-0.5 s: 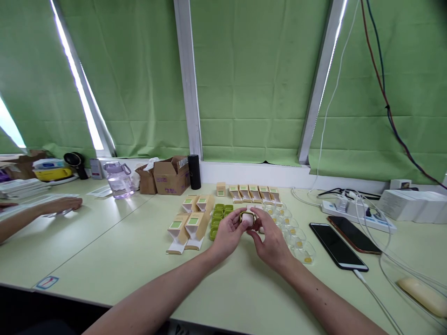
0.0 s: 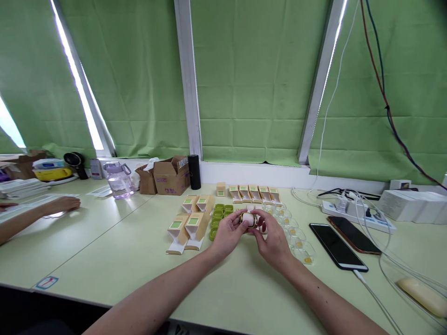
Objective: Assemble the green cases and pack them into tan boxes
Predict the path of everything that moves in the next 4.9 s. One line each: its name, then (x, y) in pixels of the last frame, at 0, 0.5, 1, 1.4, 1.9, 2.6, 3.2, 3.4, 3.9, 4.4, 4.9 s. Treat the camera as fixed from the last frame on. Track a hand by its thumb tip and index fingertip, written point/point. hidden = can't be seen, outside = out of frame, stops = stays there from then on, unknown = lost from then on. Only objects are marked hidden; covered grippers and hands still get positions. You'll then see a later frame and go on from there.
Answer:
green lid with white insert and yellow ring: (249, 220) (252, 213) (249, 218) (248, 221) (241, 210) (233, 206) (231, 204) (229, 205) (231, 205) (234, 206) (237, 209)
clear plastic case with yellow sticker: (306, 255) (306, 255) (306, 255) (306, 255) (305, 253) (303, 251) (255, 213) (253, 211) (252, 215) (249, 217) (248, 215)
left hand: (250, 221)/(250, 210) (241, 217)/(240, 207) (240, 224)/(251, 211) (242, 224)/(251, 211) (242, 217)/(239, 205) (231, 205)/(234, 210) (228, 204)/(232, 209) (228, 204)/(231, 209) (229, 204)/(232, 211) (232, 206)/(235, 211) (237, 208)/(238, 212)
right hand: (254, 226)/(252, 213) (258, 216)/(258, 210) (256, 216)/(254, 213) (256, 216)/(251, 218) (265, 209)/(265, 212) (314, 258)/(307, 257) (258, 216)/(261, 211) (256, 214)/(257, 204) (257, 215)/(259, 205) (246, 223)/(256, 207) (251, 216)/(255, 209)

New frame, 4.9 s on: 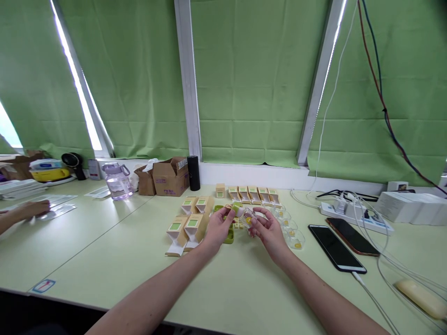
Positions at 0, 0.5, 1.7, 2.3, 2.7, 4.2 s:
green lid with white insert and yellow ring: (237, 211) (240, 214) (243, 220) (248, 215) stops
left hand: (237, 210)/(238, 214) (241, 212)/(240, 218) (245, 219)/(244, 216) (245, 224)/(242, 209) (246, 223)/(243, 210) (249, 228)/(245, 208)
right hand: (251, 219)/(254, 211) (253, 218)/(251, 213) (245, 230)/(250, 212) (249, 224)/(252, 212) (252, 221)/(253, 213) (251, 225)/(259, 208)

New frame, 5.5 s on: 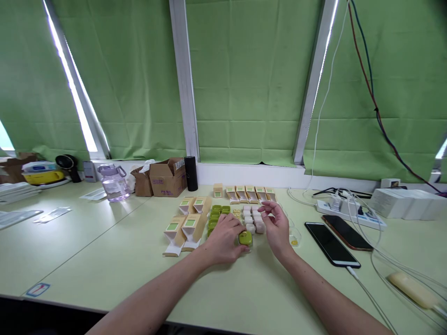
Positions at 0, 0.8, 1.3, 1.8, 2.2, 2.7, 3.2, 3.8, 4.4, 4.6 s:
tan box with green label: (231, 194) (231, 194) (233, 194) (231, 194) (224, 191) (249, 195) (253, 200) (241, 218) (238, 219) (234, 221)
left hand: (249, 253)/(246, 238) (233, 212)/(234, 205) (229, 200)/(230, 192) (234, 200)/(231, 196) (226, 197)/(224, 196) (229, 225)/(242, 204) (239, 213)/(239, 196) (229, 217)/(235, 213) (226, 218)/(232, 218) (235, 226)/(230, 211)
right hand: (263, 212)/(263, 205) (263, 211)/(262, 204) (262, 211)/(261, 205) (260, 211)/(259, 205) (260, 211)/(259, 205) (249, 208)/(251, 204) (252, 213)/(255, 198) (257, 219)/(254, 200) (257, 220)/(252, 206) (257, 219)/(252, 205)

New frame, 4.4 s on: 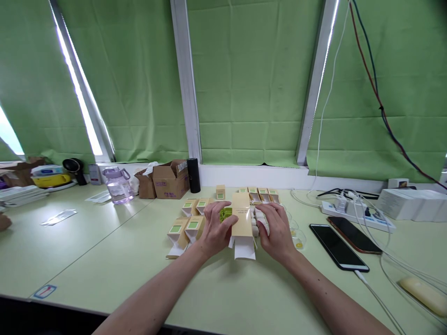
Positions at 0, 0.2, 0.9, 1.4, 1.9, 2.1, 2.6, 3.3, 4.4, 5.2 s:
tan box with green label: (242, 221) (238, 223) (240, 215) (241, 210) (246, 210) (244, 213) (243, 213) (243, 215) (248, 213) (243, 212)
left hand: (229, 221)/(235, 220) (238, 229)/(233, 214) unknown
right hand: (260, 222)/(255, 208) (261, 221)/(256, 207) (259, 221)/(254, 206) (258, 221)/(248, 213) (259, 218)/(252, 209) (256, 220)/(250, 210) (253, 223)/(249, 211) (251, 223)/(249, 211) (256, 218)/(254, 208) (252, 224)/(248, 212)

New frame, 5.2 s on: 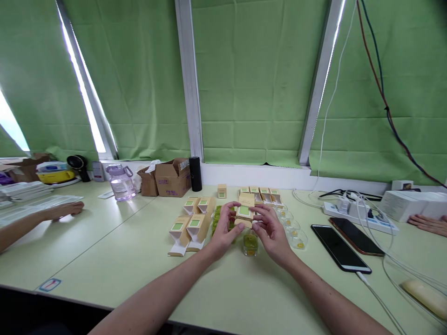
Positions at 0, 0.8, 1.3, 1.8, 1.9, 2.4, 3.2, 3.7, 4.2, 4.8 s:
green lid with white insert and yellow ring: (250, 240) (250, 240) (250, 240) (250, 240) (250, 240) (250, 240) (250, 240) (250, 241) (269, 208) (274, 202)
clear plastic case with yellow sticker: (250, 250) (250, 250) (250, 250) (250, 250) (250, 250) (250, 250) (250, 250) (250, 251) (267, 216) (270, 208)
tan box with green label: (245, 210) (245, 209) (246, 208) (246, 207) (246, 207) (245, 206) (236, 206) (239, 214) (245, 227) (254, 243)
left hand: (245, 224)/(239, 206) (244, 222)/(239, 208) (246, 225)/(241, 210) (245, 222)/(240, 211) (245, 222)/(240, 211) (245, 222)/(242, 206) (238, 212)/(226, 199) (237, 218)/(233, 203) (242, 230)/(239, 214) (248, 243)/(249, 229)
right hand: (254, 223)/(250, 211) (252, 225)/(250, 211) (254, 223)/(252, 210) (253, 223)/(251, 212) (253, 222)/(251, 213) (251, 223)/(249, 212) (253, 230)/(247, 220) (255, 252)/(252, 241) (268, 214)/(268, 206) (272, 206)/(273, 199)

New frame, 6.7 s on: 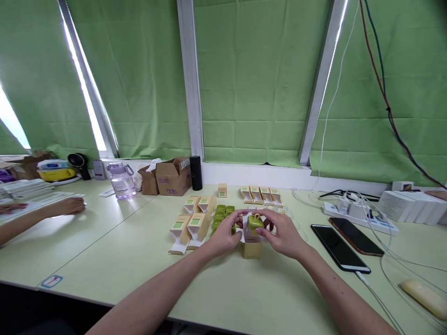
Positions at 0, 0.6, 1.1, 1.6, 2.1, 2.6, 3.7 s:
green lid with white insert and yellow ring: (256, 222) (254, 231) (252, 235) (252, 238) stops
right hand: (259, 229)/(251, 216) (258, 240)/(256, 232) (256, 230)/(255, 235) (255, 234)/(254, 240) (259, 226)/(255, 232) (269, 222)/(261, 213) (260, 229)/(257, 213)

